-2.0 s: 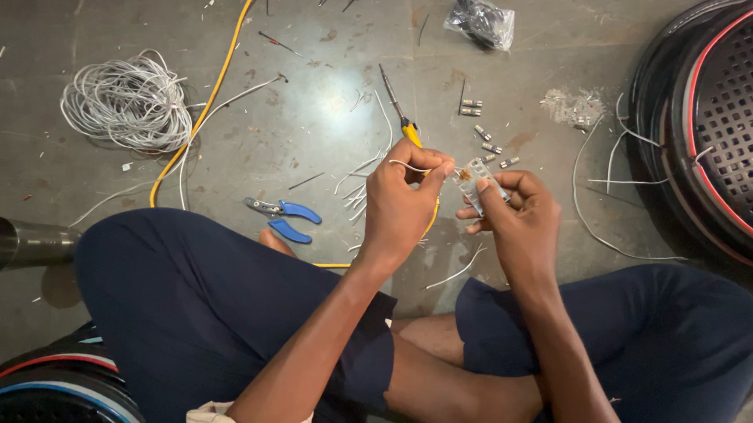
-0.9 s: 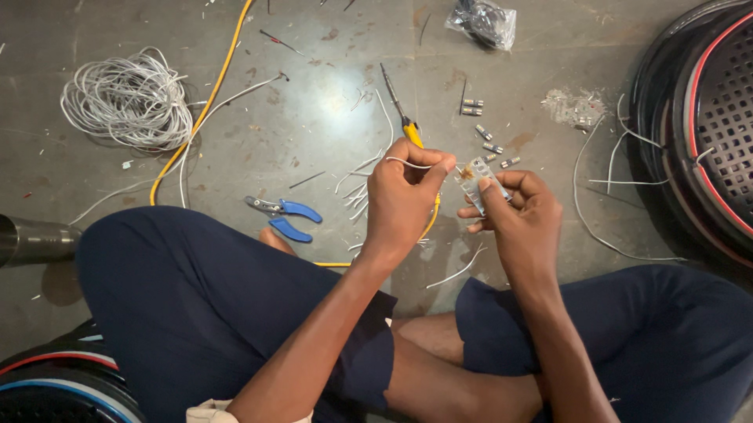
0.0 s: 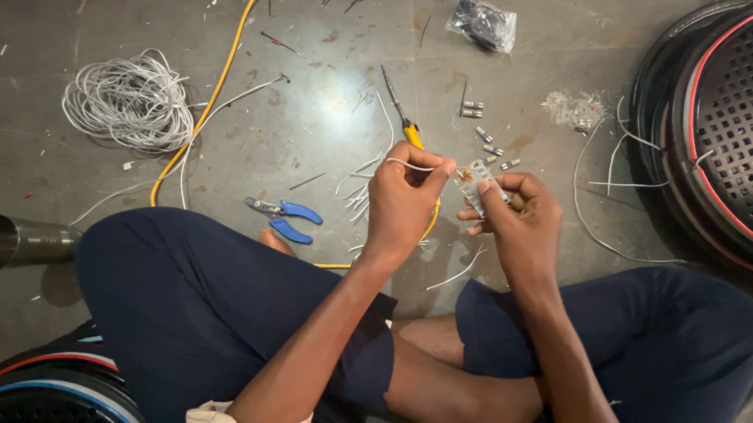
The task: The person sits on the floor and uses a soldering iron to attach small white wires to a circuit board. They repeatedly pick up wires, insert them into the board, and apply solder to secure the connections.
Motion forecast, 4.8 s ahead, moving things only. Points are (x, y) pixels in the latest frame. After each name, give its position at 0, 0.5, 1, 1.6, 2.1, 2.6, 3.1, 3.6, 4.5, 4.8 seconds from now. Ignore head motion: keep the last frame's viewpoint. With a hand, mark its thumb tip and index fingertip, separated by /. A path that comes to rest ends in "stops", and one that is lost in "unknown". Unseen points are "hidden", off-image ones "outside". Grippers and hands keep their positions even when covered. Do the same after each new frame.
small white circuit board: (481, 188) (481, 187) (482, 187) (483, 187) (486, 187) (488, 186) (487, 186) (489, 184) (498, 183) (500, 180)
short white wire: (421, 169) (425, 171) (424, 172) (416, 152) (425, 159) (426, 163) (431, 173) (427, 171) (376, 242) hidden
left hand: (450, 163)/(438, 166) (449, 163)/(436, 164) (451, 163)/(437, 165) (442, 158)/(428, 155) (451, 167)/(438, 162) (451, 173)/(437, 168) (452, 175)/(437, 168) (451, 174)/(435, 171) (391, 237)/(378, 271) (352, 237)/(355, 226)
right hand: (486, 183)/(484, 183) (486, 182)/(485, 182) (488, 182)/(485, 181) (488, 183)/(487, 181) (490, 183)/(490, 179) (491, 183)/(492, 179) (493, 184)/(492, 179) (497, 182)/(492, 180) (508, 179)/(503, 179) (513, 177)/(509, 175)

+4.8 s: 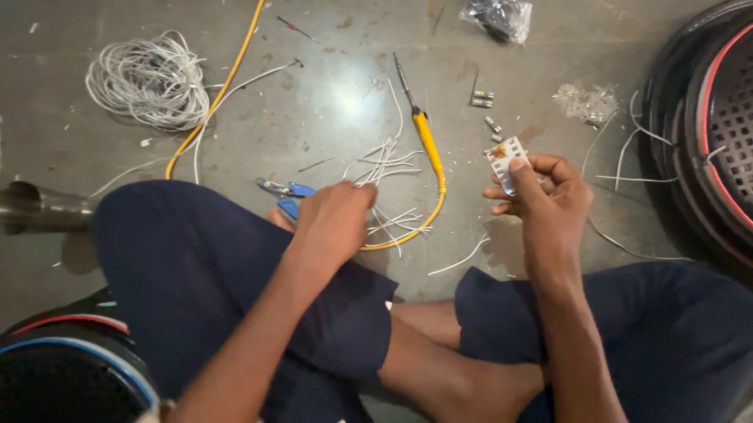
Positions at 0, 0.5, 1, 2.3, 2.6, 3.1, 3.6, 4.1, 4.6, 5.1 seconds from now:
small white circuit board: (508, 163) (517, 162) (520, 163) (504, 170) (492, 174) stops
left hand: (361, 217)/(364, 207) (380, 214)/(384, 212) (403, 233)/(397, 207) (449, 161)/(453, 160) (460, 161)/(456, 159) (465, 172)/(457, 161) (464, 168)/(454, 159) (466, 171)/(454, 162) (465, 171)/(452, 163) (467, 168)/(460, 169)
right hand: (521, 160)/(517, 160) (528, 159)/(523, 159) (528, 158)/(525, 159) (511, 168)/(509, 167) (498, 171)/(497, 170) stops

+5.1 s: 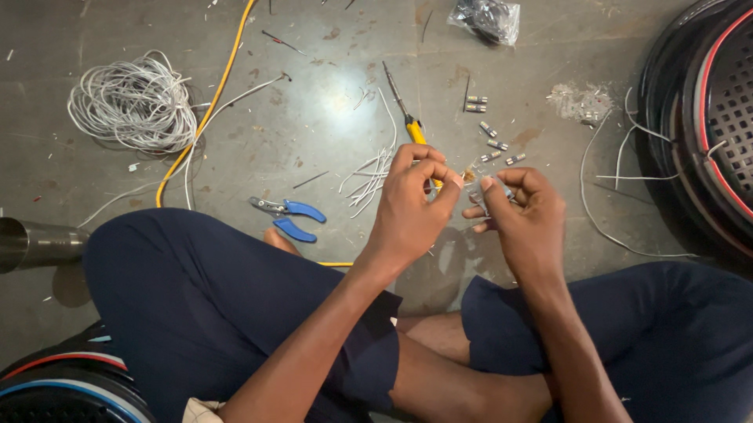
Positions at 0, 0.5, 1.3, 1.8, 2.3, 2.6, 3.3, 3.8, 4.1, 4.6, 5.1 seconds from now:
small white circuit board: (486, 188) (482, 189) (482, 190) (483, 190) (485, 188) (494, 184) (502, 181) (504, 182) (491, 186) (485, 190) (484, 190)
short white wire: hidden hidden hidden hidden hidden hidden hidden hidden (421, 180) (440, 184) (440, 185)
left hand: (459, 181)/(452, 181) (459, 182)/(448, 185) (460, 187)/(449, 187) (459, 187)/(448, 190) (459, 189)/(450, 190) (449, 198)/(440, 197) (381, 182)/(386, 180) (404, 183)/(410, 177) (438, 175)/(431, 168) (452, 180)/(446, 172) (454, 180)/(450, 173)
right hand: (487, 182)/(489, 179) (484, 183)/(488, 180) (484, 182)/(488, 179) (484, 182)/(488, 179) (486, 181)/(491, 177) (495, 178)/(499, 173) (504, 178)/(507, 174) (501, 176)/(504, 173) (494, 180)/(499, 176) (486, 181)/(489, 180) (486, 182)/(490, 181)

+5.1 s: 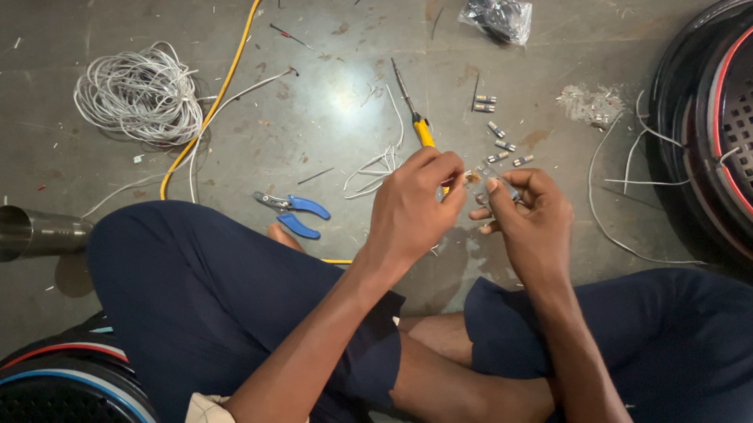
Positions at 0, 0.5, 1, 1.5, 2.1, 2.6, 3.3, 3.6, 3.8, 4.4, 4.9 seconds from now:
small white circuit board: (491, 190) (491, 190) (490, 191) (489, 192) (490, 193) (489, 192) (494, 190) (509, 183) (516, 181) (511, 181) (503, 186)
short white wire: (447, 184) (448, 181) (442, 186) (443, 189) (445, 191) (443, 189) (444, 191) (419, 235) hidden hidden hidden
left hand: (461, 179)/(458, 172) (462, 178)/(458, 171) (459, 180)/(451, 181) (462, 183)/(451, 188) (466, 185)/(452, 189) (464, 181)/(452, 185) (462, 183)/(455, 184) (428, 229)/(422, 226) (413, 213)/(407, 213) (405, 175)/(411, 166) (462, 177)/(458, 169)
right hand: (493, 183)/(497, 181) (492, 183)/(497, 181) (492, 184)/(497, 182) (491, 186)/(496, 182) (491, 185)/(497, 182) (491, 186)/(495, 182) (494, 183)/(497, 180) (511, 176)/(514, 175) (518, 174)/(521, 173) (513, 177)/(516, 174) (505, 179)/(508, 176)

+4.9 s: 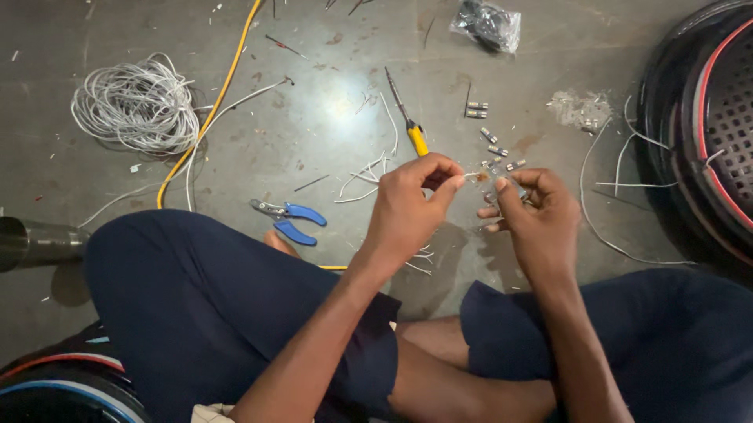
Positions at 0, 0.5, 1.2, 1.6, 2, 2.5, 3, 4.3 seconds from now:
short white wire: (451, 181) (448, 186) (449, 186) (448, 185) (440, 186) (443, 197) stops
left hand: (459, 179)/(455, 172) (463, 182)/(454, 177) (462, 182)/(453, 177) (463, 184)/(454, 177) (458, 176)/(450, 171) (465, 187)/(459, 188) (464, 188)/(453, 195) (465, 193)/(455, 195)

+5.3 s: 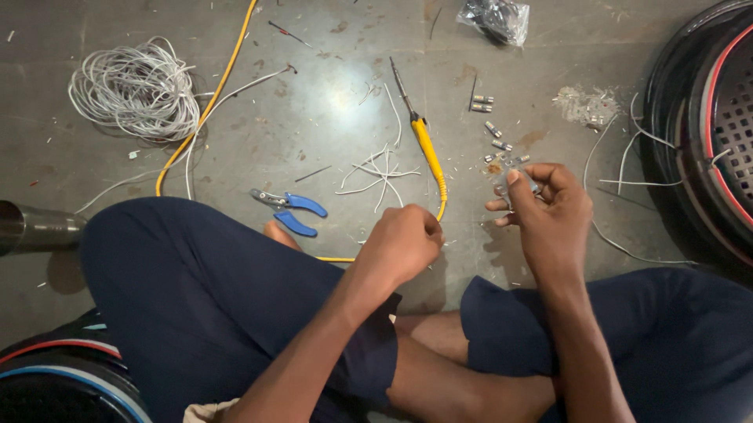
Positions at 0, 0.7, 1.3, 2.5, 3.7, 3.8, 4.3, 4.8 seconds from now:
small white circuit board: (512, 181) (516, 181) (513, 180) (511, 178) (493, 186) stops
left hand: (437, 233)/(435, 230) (380, 176)/(382, 168) (399, 187)/(406, 173) (384, 126)/(383, 113) (466, 172)/(457, 170) stops
right hand: (515, 174)/(517, 171) (517, 173)/(520, 169) (515, 174)/(518, 171) (512, 174)/(514, 171) (495, 178)/(499, 177) stops

